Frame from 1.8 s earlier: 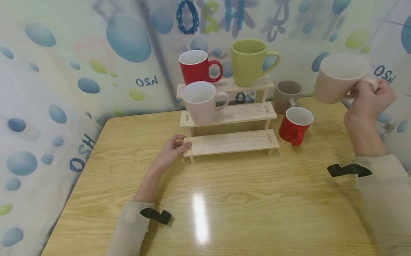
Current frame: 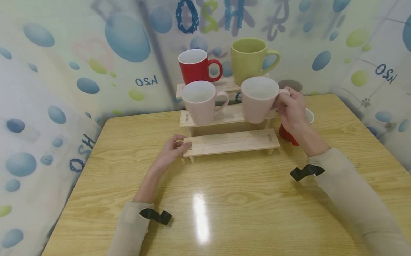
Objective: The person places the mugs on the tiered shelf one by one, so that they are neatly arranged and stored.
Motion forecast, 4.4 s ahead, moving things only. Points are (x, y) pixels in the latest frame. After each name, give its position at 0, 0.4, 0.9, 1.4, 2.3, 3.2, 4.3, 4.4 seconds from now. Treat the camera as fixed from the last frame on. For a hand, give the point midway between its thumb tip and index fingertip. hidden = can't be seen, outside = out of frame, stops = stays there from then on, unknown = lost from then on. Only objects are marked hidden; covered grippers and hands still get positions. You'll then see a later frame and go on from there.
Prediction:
right hand: (277, 99) (273, 96) (271, 93) (270, 94) (289, 98) (318, 119) (296, 138) (295, 139)

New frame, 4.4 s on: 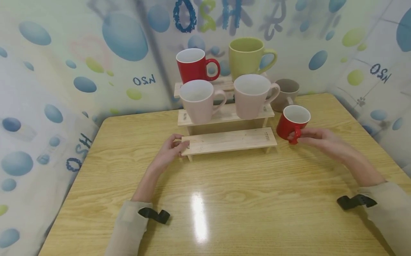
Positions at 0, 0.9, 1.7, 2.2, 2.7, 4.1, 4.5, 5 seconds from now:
red mug with white interior: (293, 122) (294, 123) (299, 126) (301, 127) (298, 127) (234, 138) (216, 139) (206, 138)
right hand: (292, 137) (289, 138) (311, 136) (316, 136) (316, 136) (251, 143) (231, 142) (222, 141)

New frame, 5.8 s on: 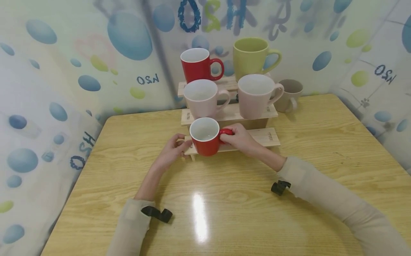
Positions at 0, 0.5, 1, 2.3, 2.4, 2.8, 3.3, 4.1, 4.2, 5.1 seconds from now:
right hand: (221, 139) (218, 139) (219, 136) (269, 127) (275, 125) (294, 116) (296, 106) (284, 107) (284, 106) (296, 107)

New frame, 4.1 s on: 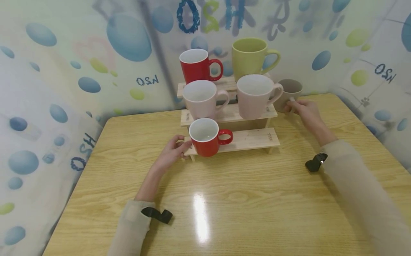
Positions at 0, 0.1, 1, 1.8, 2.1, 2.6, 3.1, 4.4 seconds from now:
gray-beige mug: (288, 95) (288, 95) (290, 98) (309, 101) (316, 101) hidden hidden (261, 131)
right hand: (284, 106) (284, 106) (296, 107) (321, 107) (332, 108) unknown

